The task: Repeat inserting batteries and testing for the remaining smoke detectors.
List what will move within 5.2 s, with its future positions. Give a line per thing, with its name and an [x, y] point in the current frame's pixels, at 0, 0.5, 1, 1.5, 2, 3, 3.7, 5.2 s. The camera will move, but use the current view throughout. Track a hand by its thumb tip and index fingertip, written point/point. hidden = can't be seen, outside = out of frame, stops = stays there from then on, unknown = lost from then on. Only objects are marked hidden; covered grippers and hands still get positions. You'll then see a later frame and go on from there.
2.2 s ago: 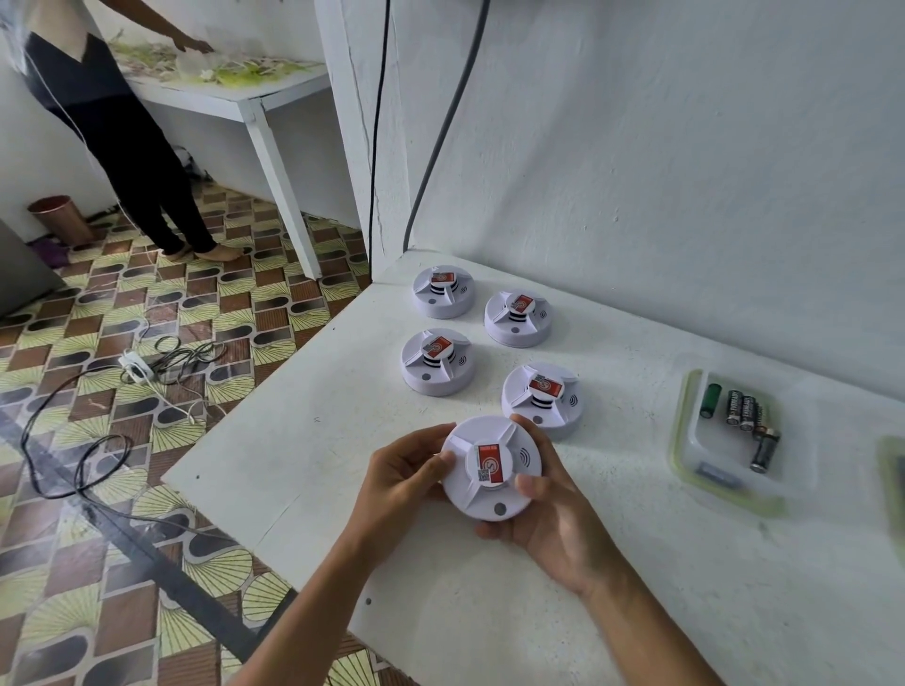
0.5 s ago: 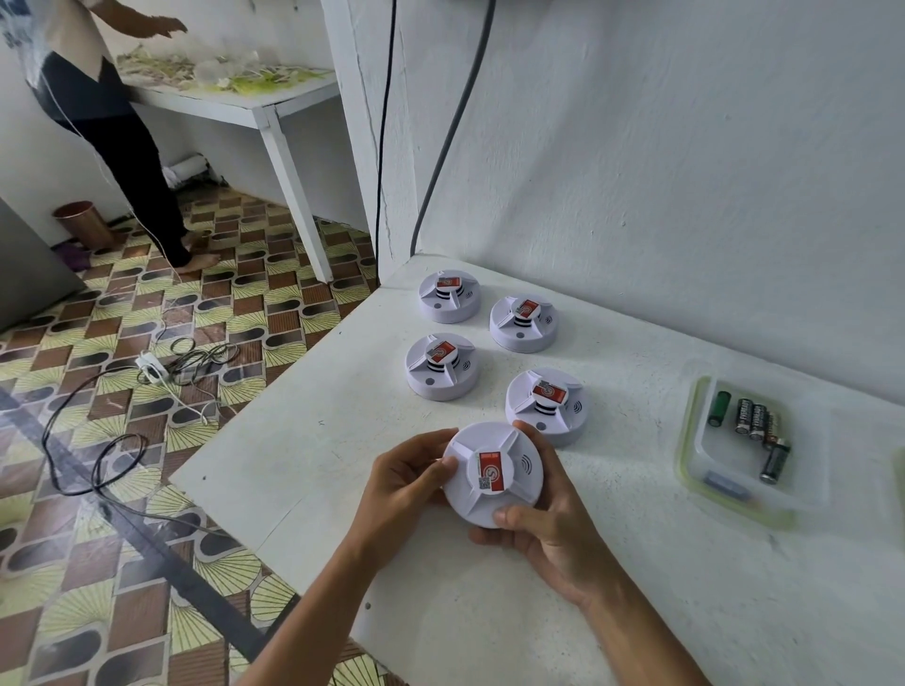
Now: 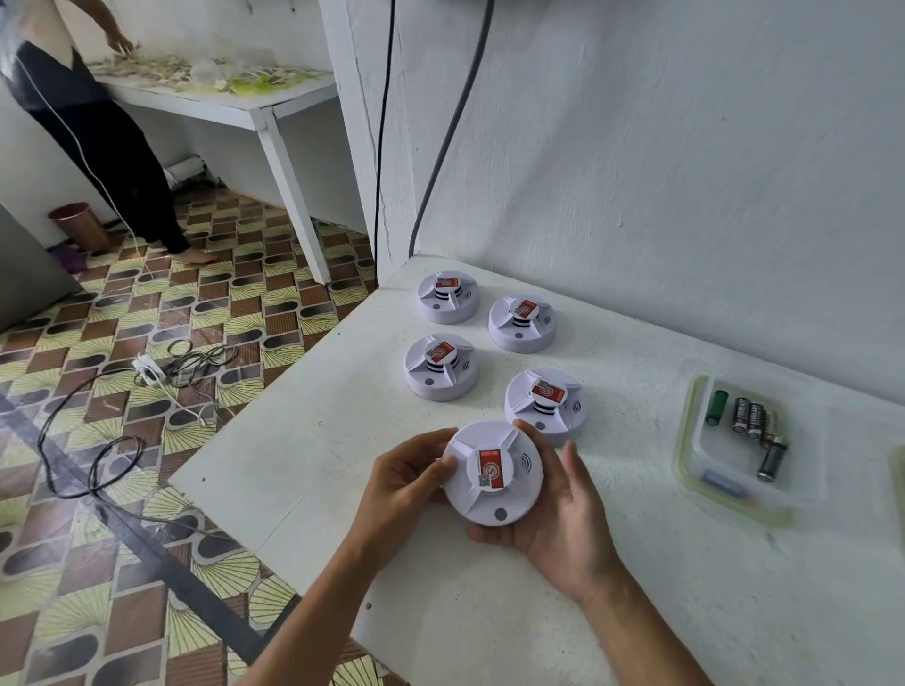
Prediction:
white round smoke detector: [492, 472] [492, 473] [492, 474] [494, 475] [494, 475] [494, 477] [494, 477] [602, 339]
left hand: [453, 455]/[461, 435] [453, 457]/[460, 434] [451, 459]/[458, 435] [451, 461]/[458, 437] [451, 460]/[458, 436] [452, 460]/[459, 436] [453, 457]/[459, 437] [535, 334]/[543, 310]
right hand: [549, 441]/[498, 422] [562, 440]/[503, 421] [553, 447]/[498, 422] [540, 440]/[499, 423] [539, 449]/[498, 429] [523, 459]/[495, 426] [521, 461]/[497, 427] [584, 364]/[604, 327]

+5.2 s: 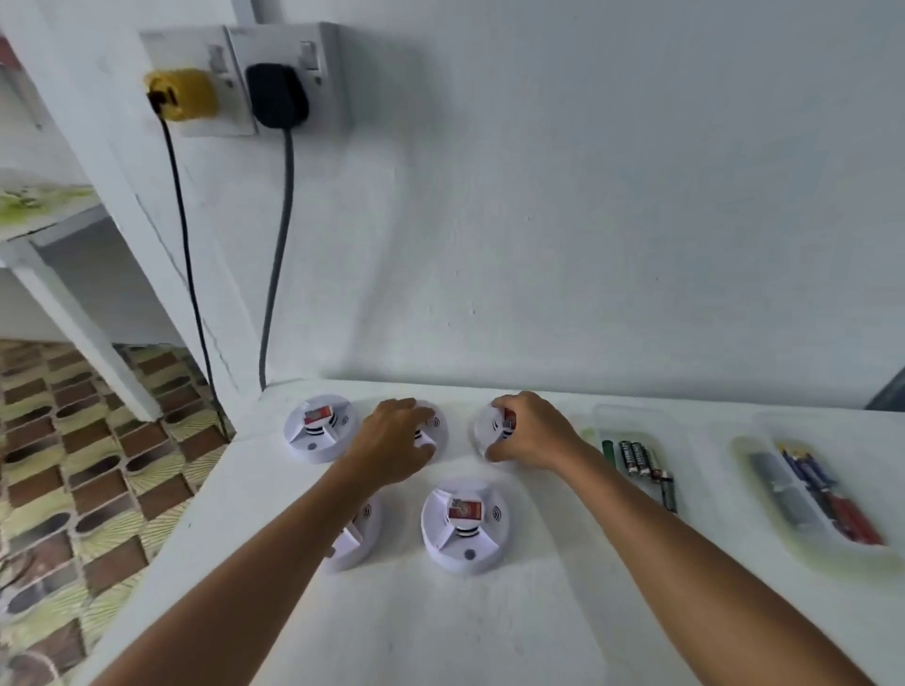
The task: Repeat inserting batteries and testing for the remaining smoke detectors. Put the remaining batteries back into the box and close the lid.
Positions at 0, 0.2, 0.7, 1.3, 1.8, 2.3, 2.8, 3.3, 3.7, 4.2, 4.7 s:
white round smoke detector: [495, 429] [497, 428] [522, 432] [557, 436] stops
clear box with a few green and black batteries: [643, 464] [643, 464] [643, 464] [715, 463] [692, 487] outside outside outside outside outside outside
clear lid with green rim: [629, 455] [629, 455] [629, 455] [623, 495] [519, 429] [596, 393] [677, 374] [624, 422] [617, 460] [631, 464] [625, 465]
left hand: [430, 442]/[429, 412] [429, 443]/[428, 414] [555, 448]/[555, 433] [589, 476]/[573, 455] [491, 376]/[492, 357] [536, 402]/[536, 377] [786, 414]/[730, 380] [607, 421]/[598, 418] [607, 462]/[562, 450] [683, 520]/[639, 447] [653, 546]/[641, 480]
right hand: [486, 459]/[490, 411] [488, 456]/[493, 406] [666, 416]/[681, 396] [754, 453]/[742, 451] [701, 478]/[694, 478] [722, 389]/[651, 395] [792, 336]/[666, 376] [687, 424]/[700, 385] [671, 457]/[687, 418] [666, 508]/[654, 429] [661, 539]/[643, 442]

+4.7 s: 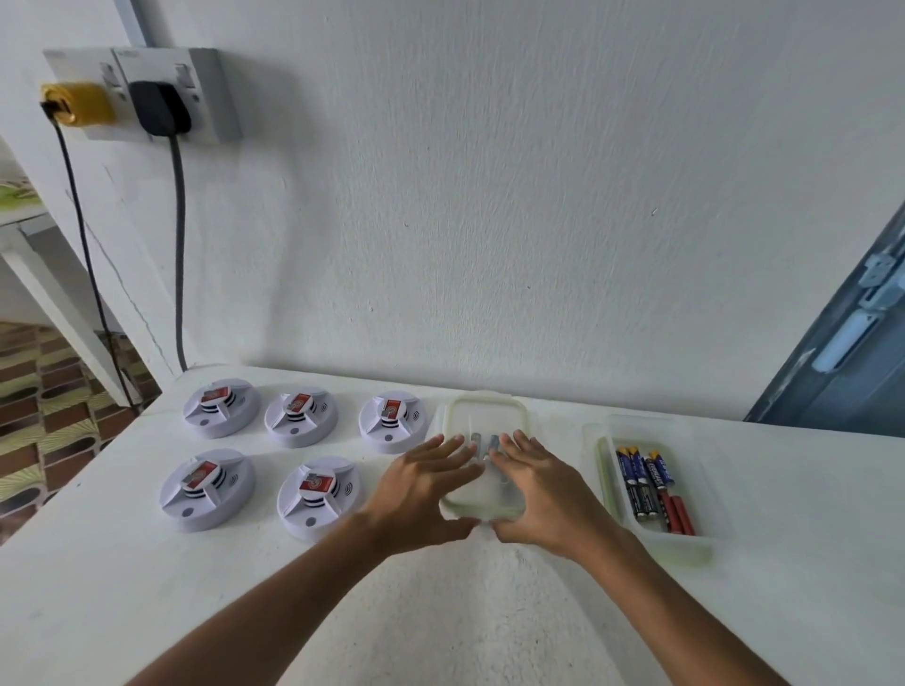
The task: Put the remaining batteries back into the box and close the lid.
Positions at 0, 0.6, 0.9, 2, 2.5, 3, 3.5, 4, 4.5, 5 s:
clear box with a few green and black batteries: [484, 467] [468, 482] [473, 489] [484, 473] stops
left hand: [477, 525]/[483, 467] [435, 475]/[445, 436] [463, 528]/[445, 433] [499, 511]/[483, 436] [484, 537]/[480, 452] [483, 525]/[487, 457] [482, 488]/[473, 442] [477, 509]/[462, 450] [455, 480]/[463, 436] [467, 531]/[485, 442]
right hand: [479, 518]/[486, 432] [493, 482]/[509, 431] [486, 524]/[503, 447] [508, 488]/[508, 478] [483, 533]/[491, 490] [478, 529]/[483, 468] [495, 479]/[506, 425] [493, 513]/[504, 437] [494, 464]/[510, 443] [486, 522]/[486, 453]

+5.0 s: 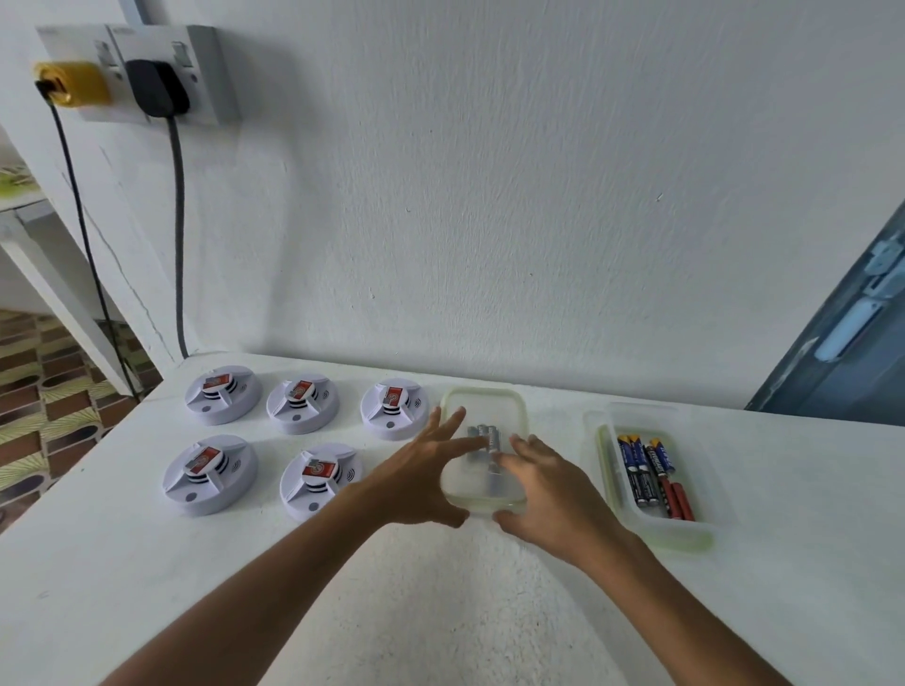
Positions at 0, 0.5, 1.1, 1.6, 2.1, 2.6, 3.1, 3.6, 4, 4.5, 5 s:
clear box with a few green and black batteries: [484, 454] [486, 440] [506, 441] stops
clear lid with green rim: [484, 443] [486, 430] [501, 431] stops
clear box with red, blue and black batteries: [655, 474] [655, 474] [662, 478] [701, 445] [645, 471] [645, 471] [645, 471] [645, 471] [645, 471] [647, 465] [636, 464]
clear lid with green rim: [651, 491] [651, 491] [652, 493] [628, 440] [595, 393] [661, 396] [659, 442] [647, 454] [660, 456] [654, 454] [645, 452]
left hand: [468, 516]/[487, 428] [463, 500]/[481, 417] [585, 466]/[582, 446] [577, 387]/[595, 384] [522, 344]/[532, 339] [679, 354]/[636, 359] [609, 423]/[593, 421] [606, 440]/[561, 419] [653, 526]/[647, 456] [639, 535]/[643, 480] [600, 464]/[607, 428]
right hand: [488, 507]/[488, 439] [487, 487]/[492, 425] [704, 481]/[722, 500] [741, 444]/[759, 473] [676, 442]/[690, 434] [678, 387]/[654, 389] [696, 442]/[713, 417] [683, 450]/[702, 422] [667, 528]/[651, 435] [651, 518]/[647, 433] [692, 452]/[663, 427]

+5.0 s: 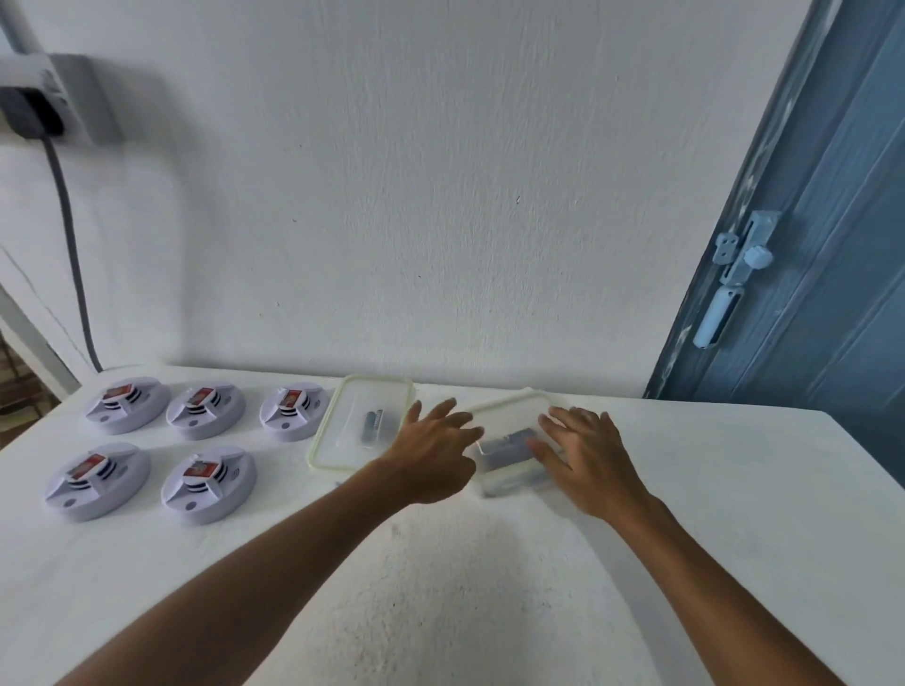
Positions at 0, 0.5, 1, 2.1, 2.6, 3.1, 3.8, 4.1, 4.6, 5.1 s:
clear box with red, blue and black batteries: [506, 450] [508, 452] [510, 447] [510, 451] [499, 445] [506, 454] [502, 453] [500, 450] [496, 452] [486, 448]
clear lid with green rim: [505, 437] [509, 441] [510, 436] [510, 440] [499, 434] [506, 443] [502, 442] [500, 439] [496, 441] [485, 438]
left hand: [469, 452]/[483, 418] [491, 483]/[482, 411] [451, 486]/[471, 441] [504, 506]/[508, 422] [448, 441]/[483, 425] [485, 492]/[493, 417] [487, 485]/[494, 414] [475, 466]/[491, 417] [494, 493]/[494, 432] [364, 487]/[389, 413]
right hand: [535, 433]/[538, 415] [518, 483]/[534, 441] [517, 472]/[535, 447] [503, 504]/[509, 437] [527, 453]/[527, 413] [515, 465]/[527, 455] [512, 490]/[524, 418] [499, 483]/[524, 420] [490, 495]/[497, 431] [492, 491]/[482, 433]

